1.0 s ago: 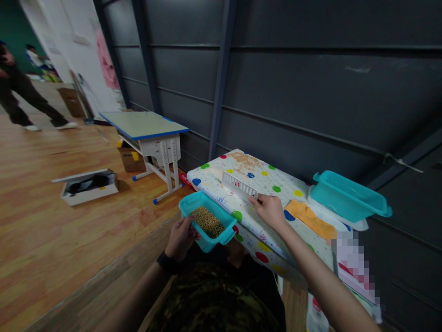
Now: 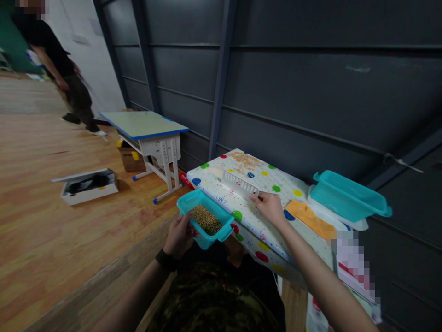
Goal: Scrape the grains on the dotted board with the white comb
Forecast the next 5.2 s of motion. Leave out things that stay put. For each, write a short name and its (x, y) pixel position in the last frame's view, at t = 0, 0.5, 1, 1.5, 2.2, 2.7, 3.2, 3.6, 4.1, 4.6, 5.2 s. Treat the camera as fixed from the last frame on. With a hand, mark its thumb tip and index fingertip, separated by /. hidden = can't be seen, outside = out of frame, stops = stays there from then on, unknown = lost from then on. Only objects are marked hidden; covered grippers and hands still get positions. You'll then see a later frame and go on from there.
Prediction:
teal plastic tub of grains: (205, 219) (205, 220) (206, 220) (206, 220) (205, 220) (204, 224) (206, 227) (208, 230) (211, 231) (214, 233) (216, 233)
white plastic comb: (240, 186) (240, 187) (240, 193) (241, 188) (233, 166) (247, 177) (246, 177) (245, 179) (241, 181) stops
left hand: (197, 211)/(190, 224) (197, 212)/(190, 224) (198, 212)/(191, 224) (198, 212)/(191, 224) (196, 212)/(190, 228) (196, 218)/(188, 232) (198, 222)/(190, 236) (200, 223)/(192, 237) (202, 224)/(194, 238) (205, 227)/(197, 240) (206, 227)/(199, 238)
right hand: (251, 195)/(256, 207) (254, 195)/(257, 204) (257, 198)/(260, 209) (256, 195)/(260, 207) (242, 173)/(245, 179) (258, 183)/(260, 191) (258, 184)/(261, 194) (256, 187)/(262, 196) (253, 189)/(261, 198) (248, 190)/(256, 200) (249, 191)/(255, 200)

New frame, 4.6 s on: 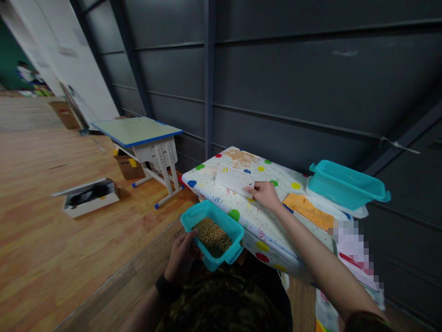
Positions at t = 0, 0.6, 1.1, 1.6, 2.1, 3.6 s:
white plastic comb: (235, 180) (235, 180) (228, 187) (227, 190) (260, 167) (257, 186)
right hand: (245, 188)/(253, 197) (245, 188)/(252, 197) (239, 196)/(246, 202) (236, 205)/(241, 205) (266, 177)/(273, 170) (255, 190)/(265, 188)

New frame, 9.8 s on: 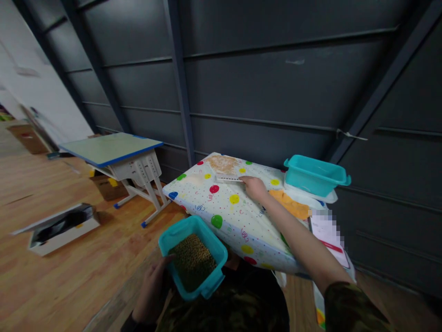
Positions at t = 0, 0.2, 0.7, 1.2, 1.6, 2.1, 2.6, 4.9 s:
teal plastic tub of grains: (193, 256) (193, 259) (194, 260) (206, 264) (216, 261) (211, 258) (206, 255) (205, 256)
white plastic comb: (229, 178) (231, 175) (232, 175) (251, 176) (269, 198) (239, 182) (234, 169) (224, 181)
left hand: (178, 251)/(175, 267) (181, 256)/(177, 262) (178, 255)/(176, 268) (191, 259)/(186, 276) (206, 255)/(197, 274) (201, 251)/(194, 269) (196, 249)/(189, 266) (189, 251)/(186, 268)
right hand: (247, 183)/(238, 179) (247, 180)/(240, 176) (248, 179)/(243, 178) (267, 179)/(266, 176) (275, 205)/(277, 202) (236, 191)/(238, 191) (241, 175)/(242, 172) (239, 184)/(236, 182)

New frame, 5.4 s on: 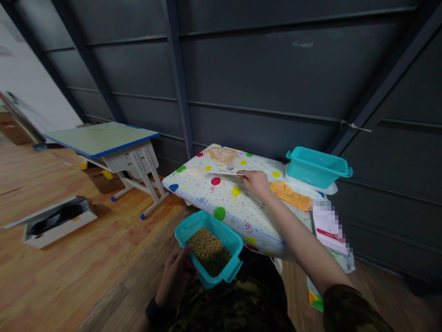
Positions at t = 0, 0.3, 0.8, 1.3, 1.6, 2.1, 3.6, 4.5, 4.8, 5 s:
teal plastic tub of grains: (209, 248) (208, 248) (209, 244) (205, 237) (205, 239) (205, 238) (199, 235) (195, 233) (197, 235) (198, 234)
white plastic comb: (227, 174) (245, 169) (238, 187) (234, 187) (245, 188) (231, 212) (228, 197) (229, 192) (242, 176) (247, 178)
left hand: (193, 243)/(190, 261) (192, 242)/(191, 258) (196, 241)/(191, 256) (195, 234)/(189, 250) (195, 236)/(191, 251) (195, 236)/(192, 249) (187, 232)/(185, 249) stops
right hand: (241, 176)/(236, 174) (257, 173)/(259, 174) (250, 197)/(251, 200) (244, 199)/(244, 204) (252, 200)/(252, 206) (243, 227)/(241, 236) (240, 202)/(242, 210) (242, 195)/(246, 204) (254, 181)/(259, 190) (257, 182)/(262, 189)

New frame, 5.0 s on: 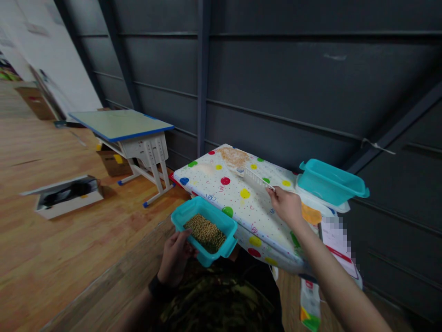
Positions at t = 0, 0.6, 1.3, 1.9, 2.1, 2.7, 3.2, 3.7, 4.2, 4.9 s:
teal plastic tub of grains: (204, 231) (206, 232) (207, 232) (207, 233) (207, 234) (209, 235) (211, 236) (213, 239) stops
white plastic comb: (257, 183) (248, 193) (255, 172) (247, 177) (247, 174) (235, 177) (238, 176) (243, 185) (239, 189) (250, 194)
left hand: (195, 227)/(188, 244) (197, 227)/(191, 243) (197, 229)/(190, 243) (195, 229)/(190, 244) (197, 230)/(191, 245) (199, 232)/(194, 245) (200, 232)/(193, 247) (203, 234)/(197, 247) stops
right hand: (268, 188)/(271, 196) (260, 201)/(263, 210) (266, 177)/(269, 186) (260, 181)/(260, 182) (261, 180)/(260, 180) (248, 181)/(247, 179) (253, 186)/(251, 184) (258, 192)/(256, 190) (255, 197)/(251, 194) (266, 202)/(264, 201)

